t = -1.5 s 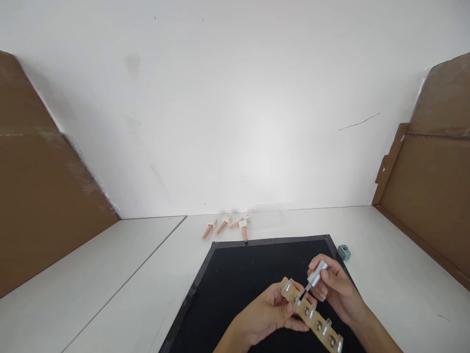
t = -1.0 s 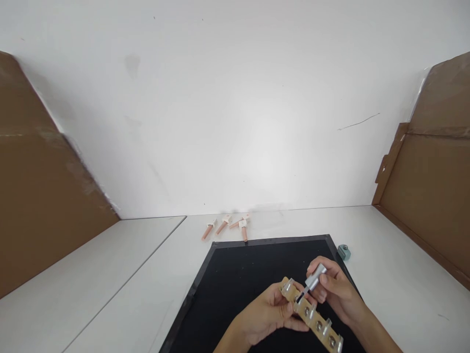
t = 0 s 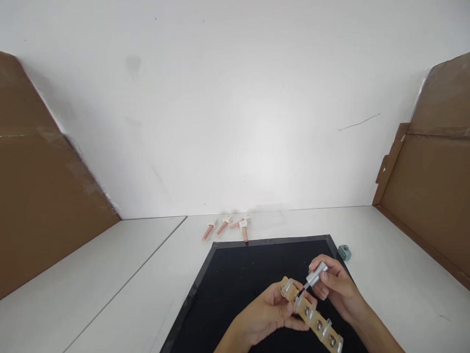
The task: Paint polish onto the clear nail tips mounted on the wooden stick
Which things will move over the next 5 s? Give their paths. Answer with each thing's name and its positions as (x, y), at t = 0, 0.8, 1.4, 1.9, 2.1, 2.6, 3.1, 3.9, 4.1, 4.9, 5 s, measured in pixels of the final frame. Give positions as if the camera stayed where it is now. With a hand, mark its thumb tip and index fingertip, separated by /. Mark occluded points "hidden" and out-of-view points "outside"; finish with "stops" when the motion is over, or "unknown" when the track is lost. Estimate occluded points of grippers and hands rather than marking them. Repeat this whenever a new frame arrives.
wooden stick with clear nail tips: (310, 315) (309, 314) (308, 311) (307, 315) (307, 316) (305, 319) (303, 323) (302, 323) (302, 322) (305, 319) (304, 318)

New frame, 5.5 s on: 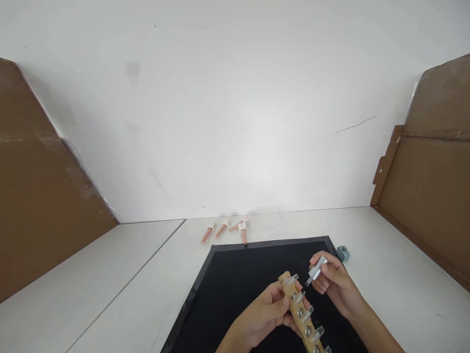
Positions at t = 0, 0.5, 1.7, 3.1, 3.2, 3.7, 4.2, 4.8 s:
wooden stick with clear nail tips: (302, 314) (304, 309) (301, 308) (299, 307) (300, 306) (298, 305) (295, 307) (300, 306)
left hand: (290, 299)/(301, 292) (294, 293)/(304, 292) (290, 294)/(301, 287) (290, 289)/(301, 288) (291, 287)/(301, 289) (290, 287)/(300, 288) (286, 289)/(297, 288) (290, 286)/(299, 286)
right hand: (319, 262)/(311, 266) (317, 267)/(307, 271) (319, 268)/(309, 266) (321, 269)/(310, 263) (319, 273)/(308, 267) (317, 269)/(308, 266) (321, 263)/(312, 260) (318, 274)/(306, 269)

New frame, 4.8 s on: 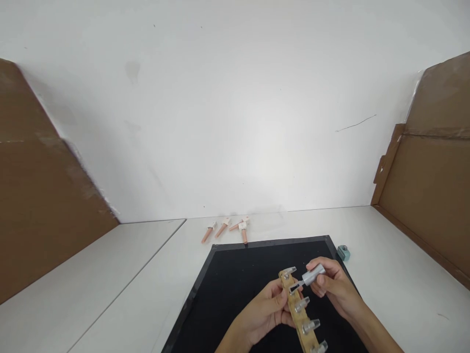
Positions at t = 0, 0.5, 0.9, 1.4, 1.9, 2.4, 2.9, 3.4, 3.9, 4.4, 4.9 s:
wooden stick with clear nail tips: (298, 309) (294, 310) (298, 322) (297, 323) (300, 324) (303, 328) (302, 328) (311, 328) stops
silver-handled nail polish brush: (311, 277) (314, 271) (313, 270) (316, 268) (318, 267) (325, 269) (330, 287) (328, 291) (326, 288) (330, 282) (322, 286)
left hand: (289, 289)/(298, 289) (285, 292)/(296, 289) (290, 303)/(301, 300) (287, 307)/(299, 302) (290, 308)/(302, 303) (292, 312)/(308, 313) (293, 312)/(307, 311) (302, 316)/(313, 312) (302, 316)/(315, 313) (301, 322)/(313, 317) (303, 322)/(316, 315)
right hand: (316, 277)/(305, 272) (318, 271)/(309, 266) (320, 268)/(309, 263) (322, 265)/(312, 262) (323, 265)/(311, 263) (329, 267)/(321, 264) (324, 282)/(323, 289) (324, 285)/(325, 297) (321, 279)/(324, 295) (328, 270)/(327, 284) (317, 275)/(320, 289)

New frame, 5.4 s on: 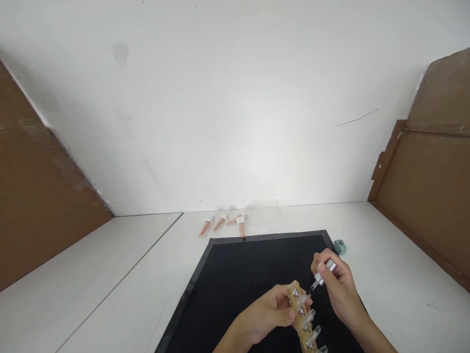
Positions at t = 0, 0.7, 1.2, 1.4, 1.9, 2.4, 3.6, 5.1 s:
wooden stick with clear nail tips: (305, 327) (305, 325) (304, 324) (301, 323) (301, 323) (303, 323) (302, 329) (293, 308)
silver-handled nail polish brush: (323, 275) (317, 274) (316, 274) (317, 272) (317, 273) (314, 274) (314, 276) (321, 279)
left hand: (296, 318)/(308, 305) (298, 306)/(313, 306) (294, 301)/(309, 302) (293, 301)/(307, 302) (292, 302)/(307, 303) (295, 302)/(308, 304) (295, 308)/(308, 308) (284, 286)/(295, 284)
right hand: (316, 261)/(321, 276) (313, 264)/(313, 277) (309, 262)/(314, 278) (310, 262)/(315, 277) (315, 264)/(314, 277) (309, 267)/(309, 278) (307, 264)/(311, 277) (310, 264)/(318, 284)

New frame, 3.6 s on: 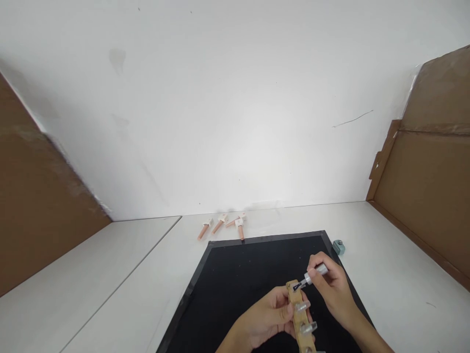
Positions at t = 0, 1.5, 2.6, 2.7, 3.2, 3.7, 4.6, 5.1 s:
wooden stick with clear nail tips: (302, 328) (292, 308) (291, 303) (292, 302) (294, 301) (290, 302) (291, 306) (287, 298)
silver-handled nail polish brush: (312, 277) (319, 279) (319, 276) (317, 278) (313, 286) (321, 277) (319, 277) (314, 290)
left hand: (294, 308)/(307, 307) (284, 287)/(295, 284) (283, 282)/(294, 282) (284, 280)/(295, 281) (286, 281)/(296, 280) (282, 283)/(293, 280) (280, 286)/(294, 281) (275, 285)/(291, 274)
right hand: (305, 265)/(309, 278) (308, 265)/(317, 284) (321, 264)/(318, 285) (315, 267)/(312, 287) (307, 277)/(311, 298) (317, 263)/(318, 285) (313, 257)/(315, 284) (318, 287)/(307, 302)

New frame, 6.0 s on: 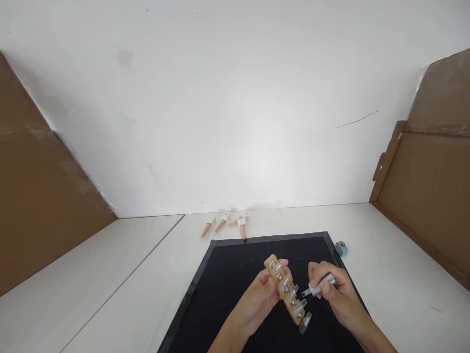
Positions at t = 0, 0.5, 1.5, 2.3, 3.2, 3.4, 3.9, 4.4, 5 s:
right hand: (323, 283)/(310, 293) (314, 270)/(310, 288) (318, 265)/(312, 286) (317, 270)/(311, 290) (310, 283)/(300, 291) (313, 270)/(308, 287) (310, 273)/(303, 290) (313, 280)/(302, 292) (315, 270)/(306, 286)

